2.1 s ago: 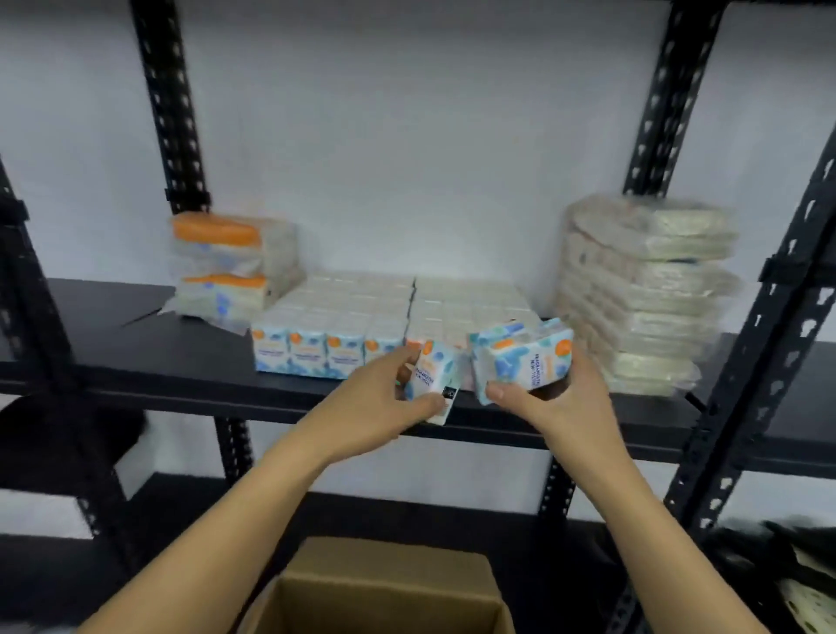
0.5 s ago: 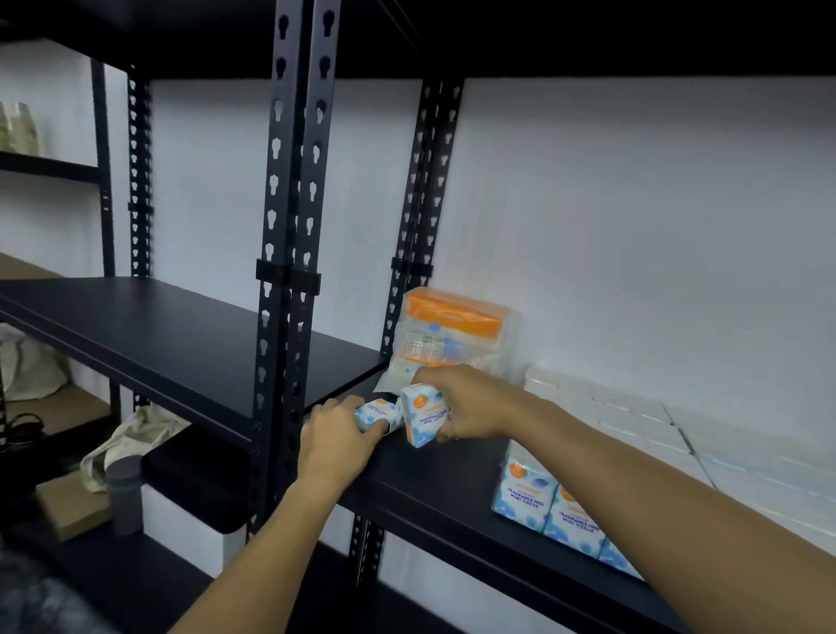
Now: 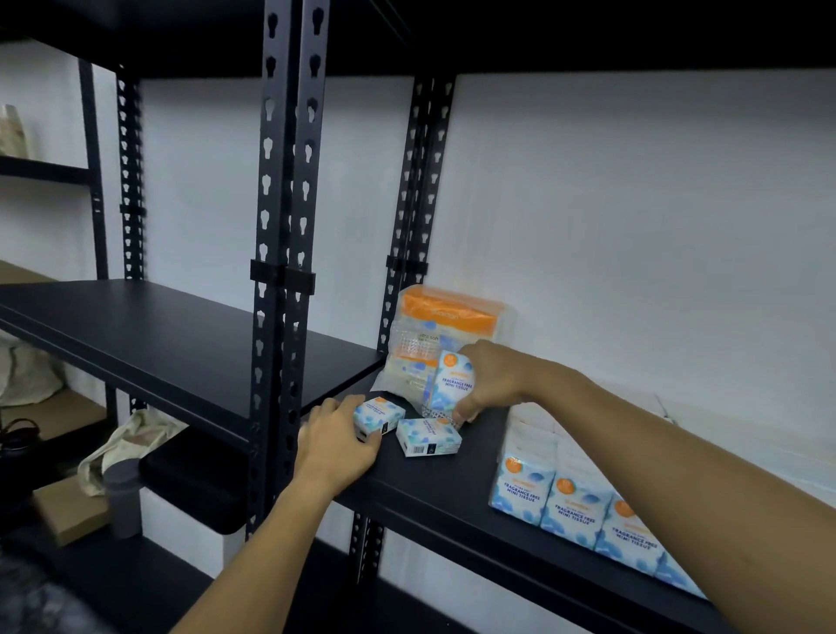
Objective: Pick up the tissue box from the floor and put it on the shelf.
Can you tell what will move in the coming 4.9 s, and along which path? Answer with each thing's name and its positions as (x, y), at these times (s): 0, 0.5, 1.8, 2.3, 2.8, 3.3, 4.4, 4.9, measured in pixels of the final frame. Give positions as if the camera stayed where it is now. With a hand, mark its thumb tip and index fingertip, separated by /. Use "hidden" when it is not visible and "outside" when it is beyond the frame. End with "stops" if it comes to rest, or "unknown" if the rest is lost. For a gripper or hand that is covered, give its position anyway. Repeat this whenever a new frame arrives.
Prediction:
blue and white tissue pack: (379, 416) (396, 408) (389, 414) (398, 412) (397, 416) (415, 421) stops
blue and white tissue pack: (451, 384) (462, 399) (448, 424) (423, 460) stops
left hand: (376, 426)/(361, 391) (426, 435)/(424, 411) (377, 407)/(383, 391) (381, 419)/(390, 404) (380, 423)/(397, 406) (385, 426)/(405, 407) outside unknown
right hand: (450, 422)/(454, 375) (462, 428)/(468, 375) (448, 428)/(468, 400) (419, 468)/(436, 437) (415, 455)/(436, 430) (453, 432)/(451, 440) outside unknown

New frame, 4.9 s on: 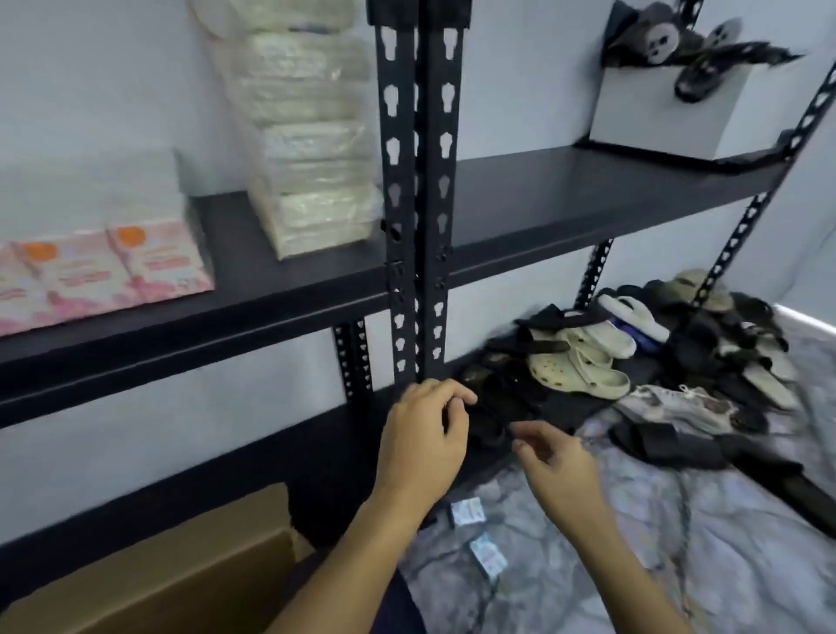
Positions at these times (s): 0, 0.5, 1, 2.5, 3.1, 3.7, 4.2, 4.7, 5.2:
blue and white tissue pack: (468, 511) (468, 511) (468, 511) (479, 536) (442, 455) outside hidden hidden outside
blue and white tissue pack: (489, 556) (489, 556) (489, 556) (520, 552) (498, 433) (123, 344) hidden hidden outside
left hand: (457, 397)/(478, 400) (461, 514)/(464, 518) (460, 542)/(463, 540) (482, 550)/(485, 538) (447, 476)/(448, 440) outside unknown
right hand: (517, 441)/(508, 429) (505, 548)/(524, 534) (482, 566)/(502, 536) (517, 568)/(533, 555) (507, 453)/(490, 423) (132, 389)/(95, 314) unknown

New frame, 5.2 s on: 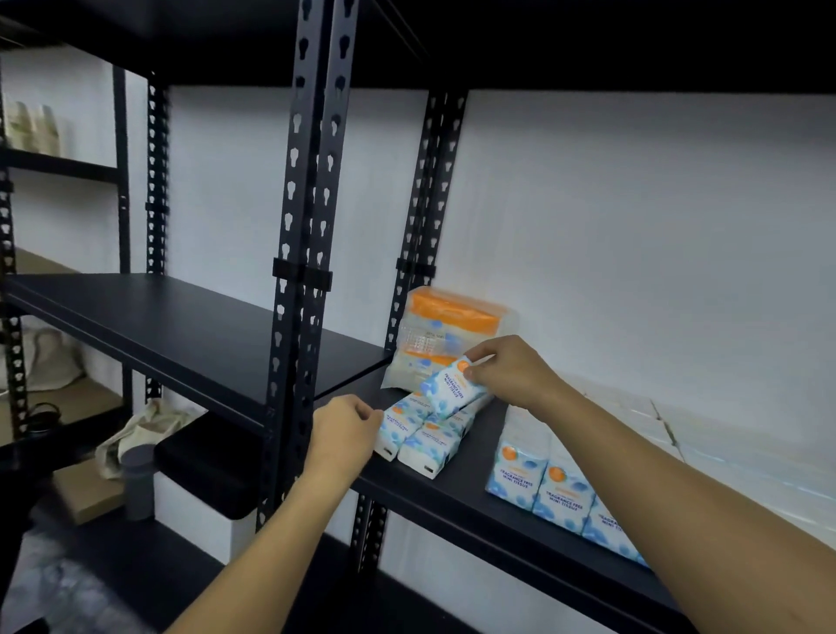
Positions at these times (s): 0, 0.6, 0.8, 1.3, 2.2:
blue and white tissue pack: (452, 387) (432, 401) (429, 406) (421, 411) (420, 413)
left hand: (374, 408)/(373, 423) (381, 435)/(376, 409) (381, 434)/(376, 408) (380, 435)/(375, 407) (381, 413)/(377, 393)
right hand: (465, 367)/(465, 358) (443, 380)/(439, 379) (441, 387)/(434, 385) (423, 392)/(433, 378) (443, 398)/(450, 363)

